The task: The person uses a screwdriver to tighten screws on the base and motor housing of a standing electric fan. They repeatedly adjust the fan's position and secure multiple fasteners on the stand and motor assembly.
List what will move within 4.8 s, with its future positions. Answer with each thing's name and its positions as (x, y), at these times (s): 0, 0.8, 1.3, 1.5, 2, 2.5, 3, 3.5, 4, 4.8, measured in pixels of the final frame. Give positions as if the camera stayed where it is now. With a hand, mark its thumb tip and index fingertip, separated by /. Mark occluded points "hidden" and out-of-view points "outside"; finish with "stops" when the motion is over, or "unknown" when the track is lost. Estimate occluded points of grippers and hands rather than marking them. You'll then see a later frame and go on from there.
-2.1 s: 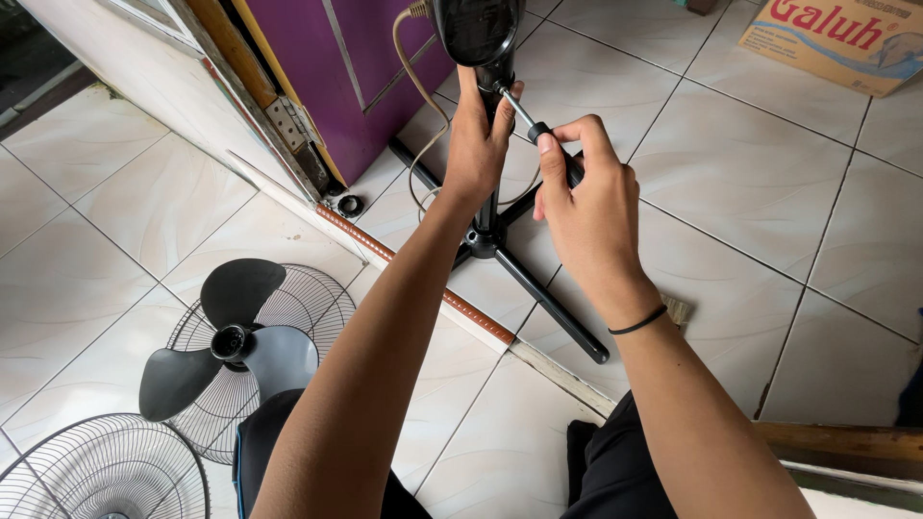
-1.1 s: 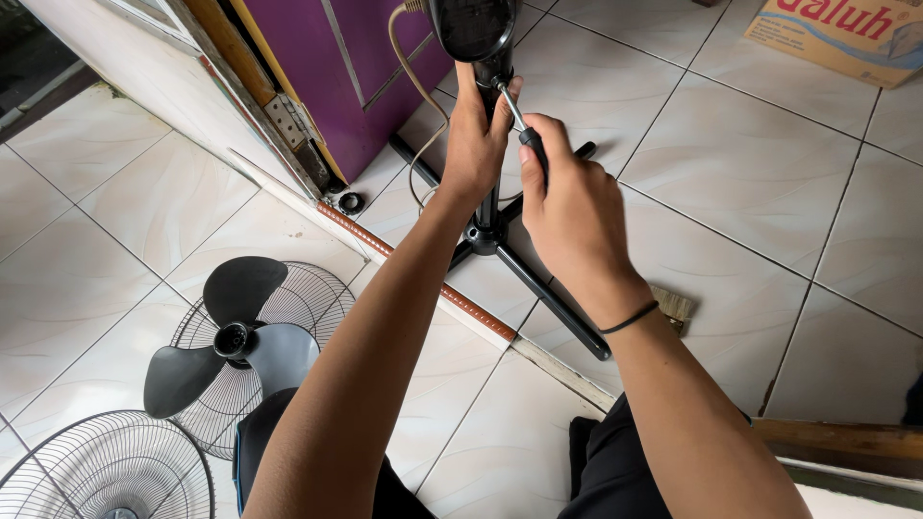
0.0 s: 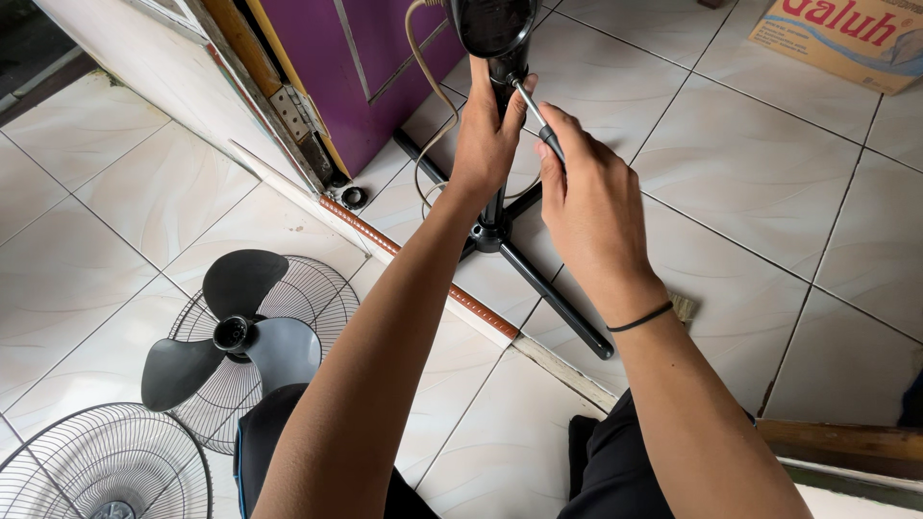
black-handled screwdriver: (547, 133) (536, 128) (545, 123) (549, 123) (560, 124) (554, 109) (552, 114) (547, 116) (547, 118) (548, 102)
black standing fan with cross base: (496, 144) (497, 142) (502, 143) (502, 140) (516, 139) (510, 126) stops
left hand: (531, 81)/(492, 26) (530, 80)/(492, 27) (536, 75)/(495, 22) (540, 75)/(504, 21) (558, 81)/(521, 24) (543, 59)/(519, 10) (544, 63)/(508, 16) stops
right hand: (540, 144)/(545, 105) (538, 144)/(535, 108) (540, 128)/(538, 93) (544, 128)/(540, 91) (556, 129)/(554, 91) (537, 111)/(544, 84) (534, 109)/(536, 69) (532, 114)/(546, 85) (556, 98)/(543, 99) (545, 97)/(531, 70)

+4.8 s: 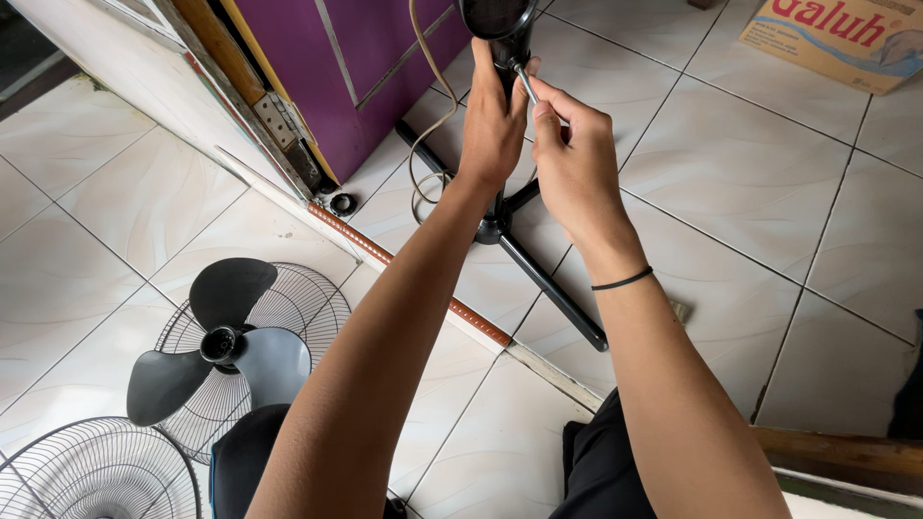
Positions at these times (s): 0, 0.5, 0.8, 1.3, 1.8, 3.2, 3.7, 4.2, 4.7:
black-handled screwdriver: (539, 107) (539, 118) (536, 118) (531, 109) (536, 121) (482, 188) (396, 193) (311, 196) (317, 194)
black standing fan with cross base: (500, 133) (501, 135) (499, 137) (501, 132) (503, 124) (522, 182) stops
left hand: (529, 69)/(499, 27) (528, 73)/(504, 29) (525, 74)/(501, 42) (526, 74)/(504, 38) (525, 83)/(488, 31) (381, 153)/(370, 123) (287, 182)/(285, 163) (261, 187)/(266, 181) (266, 201)/(271, 198)
right hand: (536, 102)/(522, 74) (524, 112)/(528, 77) (540, 100)/(516, 83) (512, 100)/(511, 61) (533, 115)/(517, 86) (476, 194)/(479, 202) (377, 208)/(384, 210) (317, 215)/(308, 194) (322, 204)/(306, 193)

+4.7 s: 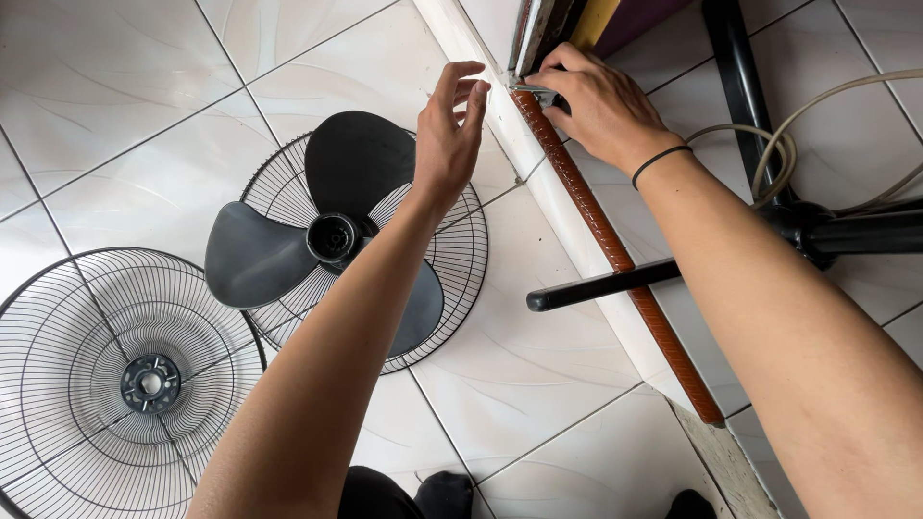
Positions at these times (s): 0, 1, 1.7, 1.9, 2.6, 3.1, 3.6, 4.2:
black-handled screwdriver: (548, 94) (540, 96) (564, 78) (599, 93) (687, 259) (757, 339) (758, 358) (749, 367)
single small metal screw: hidden hidden hidden (572, 97) (644, 248) (713, 331) hidden hidden
left hand: (484, 83)/(483, 72) (486, 89)/(488, 86) (520, 116)/(514, 95) (532, 96)/(523, 61) (521, 95)/(530, 65) (545, 115)/(568, 79) (690, 293)/(727, 265) (717, 342)/(711, 333)
right hand: (547, 115)/(532, 85) (538, 104)/(533, 89) (550, 91)/(555, 88) (572, 103)/(580, 101) (646, 261)/(653, 253) (719, 345)/(724, 339) (727, 364)/(731, 358) (720, 357)/(725, 358)

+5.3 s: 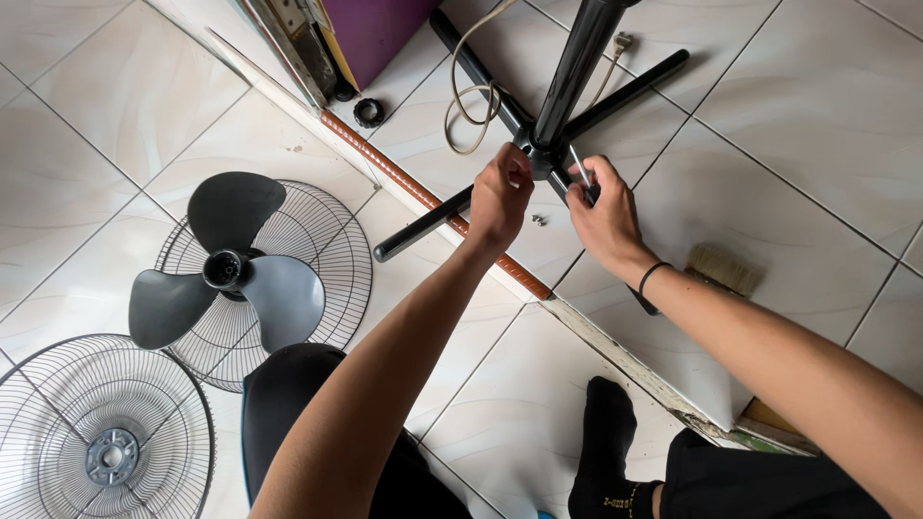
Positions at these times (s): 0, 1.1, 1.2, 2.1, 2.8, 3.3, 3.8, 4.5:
black-handled screwdriver: (588, 183) (481, 272) (457, 289) (492, 218) (503, 214) (514, 212) (546, 200) (724, 172)
black standing fan with cross base: (580, 58) (580, 58) (580, 58) (580, 58) (580, 58) (580, 58) (580, 58) outside
single small metal screw: hidden (483, 79) (475, 76) (474, 88) (482, 90) (487, 90) (500, 97) hidden
left hand: (527, 177)/(522, 170) (463, 79)/(472, 77) (461, 76)/(472, 76) (462, 91)/(473, 76) (471, 92)/(487, 78) (473, 91)/(486, 82) (495, 94)/(501, 88) outside
right hand: (572, 186)/(575, 173) (497, 170)/(486, 67) (491, 168)/(471, 74) (511, 164)/(484, 92) (509, 163)/(486, 95) (517, 162)/(497, 96) (536, 166)/(513, 95) (597, 125)/(592, 95)

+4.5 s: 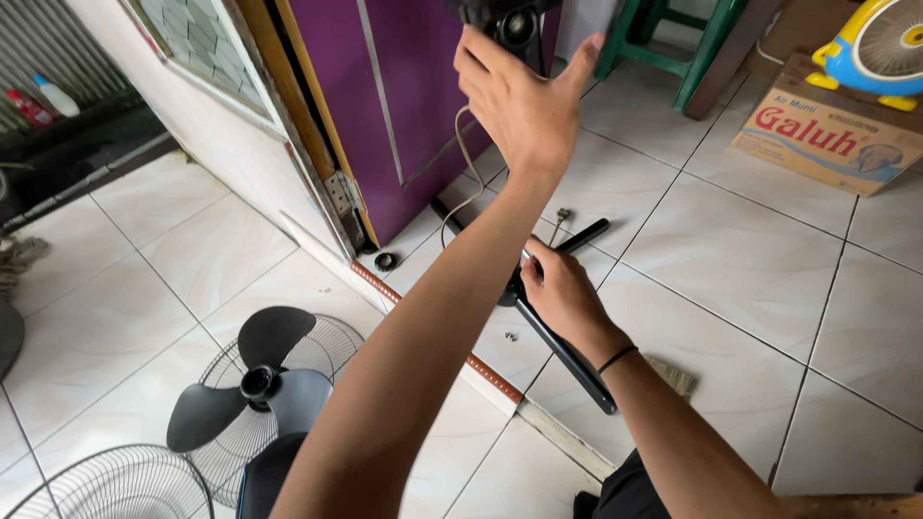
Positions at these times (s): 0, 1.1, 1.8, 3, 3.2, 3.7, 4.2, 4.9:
black-handled screwdriver: (534, 264) (556, 268) (551, 361) (558, 385) stops
black standing fan with cross base: (522, 159) (530, 177) (530, 179) (526, 179) (531, 176) (532, 174) (532, 175) (531, 185)
left hand: (591, 41)/(472, 25) (541, 50)/(526, 24) (528, 52)/(522, 61) outside (534, 6)/outside (547, 11)/outside (556, 11)/outside (551, 22)/outside
right hand: (525, 264)/(521, 248) (541, 270)/(525, 235) (545, 357)/(535, 330) outside outside outside outside outside

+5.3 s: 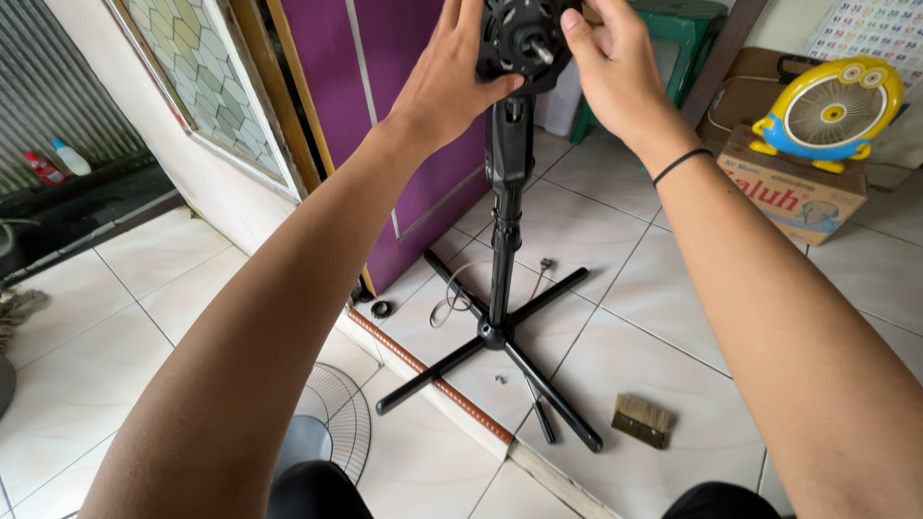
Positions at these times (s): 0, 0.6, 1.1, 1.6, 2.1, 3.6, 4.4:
black-handled screwdriver: (541, 411) (541, 411) (540, 406) (542, 408) (538, 407) (537, 233) (591, 93)
black standing fan with cross base: (506, 219) (503, 258) (486, 205) stops
single small metal screw: hidden hidden hidden hidden hidden (545, 198) (571, 40)
left hand: (516, 83)/outside (513, 204)/(480, 133) (497, 263)/(482, 215) (498, 263)/(489, 228) (493, 263)/(484, 234) (535, 200)/(541, 196) (521, 74)/(453, 52)
right hand: (568, 22)/outside (560, 266)/(552, 257) (539, 389)/(534, 365) (535, 394)/(526, 358) (534, 398)/(527, 366) (548, 233)/(555, 197) (574, 104)/(572, 39)

